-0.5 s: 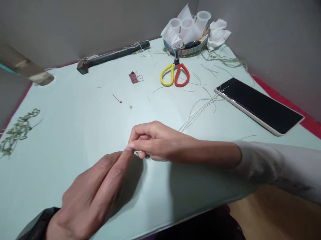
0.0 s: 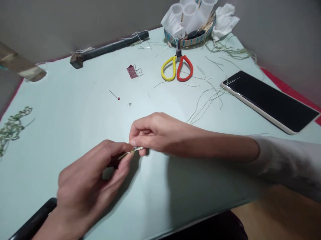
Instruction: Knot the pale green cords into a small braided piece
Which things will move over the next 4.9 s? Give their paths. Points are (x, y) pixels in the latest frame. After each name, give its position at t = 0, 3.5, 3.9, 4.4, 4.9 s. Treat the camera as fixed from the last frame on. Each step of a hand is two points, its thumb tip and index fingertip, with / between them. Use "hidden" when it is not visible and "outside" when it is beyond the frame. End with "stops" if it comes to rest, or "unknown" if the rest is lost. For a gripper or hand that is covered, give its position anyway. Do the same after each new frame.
pale green cords with small braided end: (132, 151) (123, 146) (123, 144) (124, 145) (122, 146)
left hand: (129, 154)/(133, 155) (121, 146)/(115, 144) (124, 139)/(119, 139) (126, 139)/(123, 139) (129, 145)/(127, 146)
right hand: (130, 143)/(134, 149) (137, 137)/(145, 144) (146, 127)/(139, 131) (138, 142)/(145, 151) (139, 145)/(139, 152)

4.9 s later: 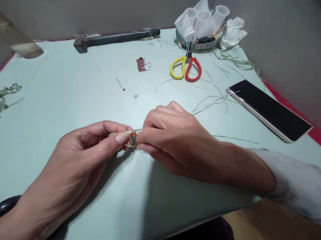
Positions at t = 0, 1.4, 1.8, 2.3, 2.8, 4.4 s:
left hand: (137, 134)/(132, 136) (134, 131)/(128, 141) (133, 133)/(125, 137) (131, 136)/(124, 136) (134, 134)/(129, 137) (130, 128)/(128, 134)
right hand: (145, 137)/(142, 145) (149, 134)/(148, 161) (133, 155)/(133, 173) (139, 167)/(146, 189) (138, 143)/(138, 164) unknown

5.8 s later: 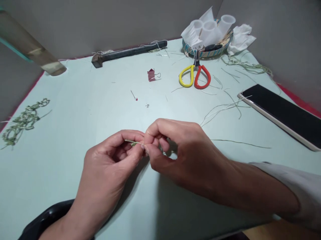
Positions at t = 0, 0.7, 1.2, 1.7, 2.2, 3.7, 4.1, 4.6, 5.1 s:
pale green cords with small braided end: (140, 143) (143, 140) (143, 141) (141, 145) (145, 149) (152, 146) (147, 143) (146, 143) (149, 148)
left hand: (146, 141)/(146, 142) (146, 139)/(142, 142) (146, 140)/(140, 142) (150, 142)/(148, 147) (151, 146)/(155, 146) (149, 146)/(150, 154) (151, 143)/(150, 148) (150, 142)/(151, 145) (154, 145)/(152, 150)
right hand: (151, 142)/(150, 152) (157, 160)/(168, 171) (151, 149)/(157, 164) (144, 144)/(143, 137) (146, 142)/(148, 146) outside (154, 154)/(164, 159) (165, 170)/(166, 184) (170, 192)/(168, 202)

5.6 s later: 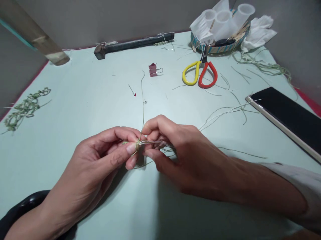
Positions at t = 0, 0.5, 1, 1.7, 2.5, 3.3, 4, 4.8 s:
pale green cords with small braided end: (137, 145) (140, 145) (142, 147) (143, 146) (147, 150) (146, 148) (146, 152) (143, 150)
left hand: (140, 140)/(142, 146) (139, 145)/(138, 150) (144, 144)/(145, 150) (145, 142)/(145, 151) (146, 148)/(146, 159) (148, 145)/(149, 153) (148, 150)/(145, 155) (141, 147)/(141, 151)
right hand: (155, 150)/(146, 143) (142, 136)/(150, 153) (140, 152)/(149, 145) (148, 128)/(158, 133) (157, 115)/(163, 121) (160, 117)/(160, 126) (159, 139)/(146, 141) (156, 148)/(143, 133)

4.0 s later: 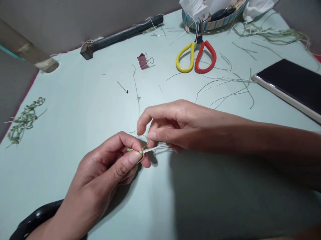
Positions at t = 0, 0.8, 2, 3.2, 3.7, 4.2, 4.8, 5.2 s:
pale green cords with small braided end: (141, 153) (137, 151) (134, 151) (136, 149) (129, 145) (131, 146) (131, 147) (134, 145)
left hand: (142, 151)/(141, 156) (135, 149)/(137, 152) (132, 150)/(136, 157) (134, 148)/(138, 152) (131, 141)/(130, 149) (133, 142)/(133, 150) (131, 144)/(133, 152) (131, 141)/(134, 146)
right hand: (154, 137)/(139, 141) (150, 148)/(136, 133) (148, 142)/(139, 152) (141, 123)/(141, 135) (144, 140)/(138, 151) (142, 145)/(142, 160) (138, 145)/(144, 153) (146, 144)/(145, 150)

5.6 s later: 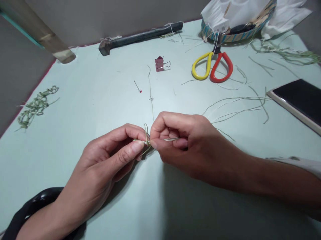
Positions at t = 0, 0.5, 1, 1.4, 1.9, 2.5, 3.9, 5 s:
pale green cords with small braided end: (147, 143) (146, 147) (149, 145) (150, 145) (150, 146) (153, 148) (143, 137) (147, 141)
left hand: (147, 139)/(148, 145) (146, 142)/(151, 146) (148, 142)/(148, 147) (150, 145)/(149, 149) (150, 148)/(148, 147) (156, 149)/(154, 156) (146, 139)/(146, 146) (147, 141)/(147, 148)
right hand: (153, 143)/(159, 150) (138, 153)/(150, 143) (142, 140)/(154, 138) (148, 136)/(160, 139) (150, 132)/(160, 140) (151, 129)/(163, 141) (146, 143)/(158, 146) (154, 139)/(154, 136)

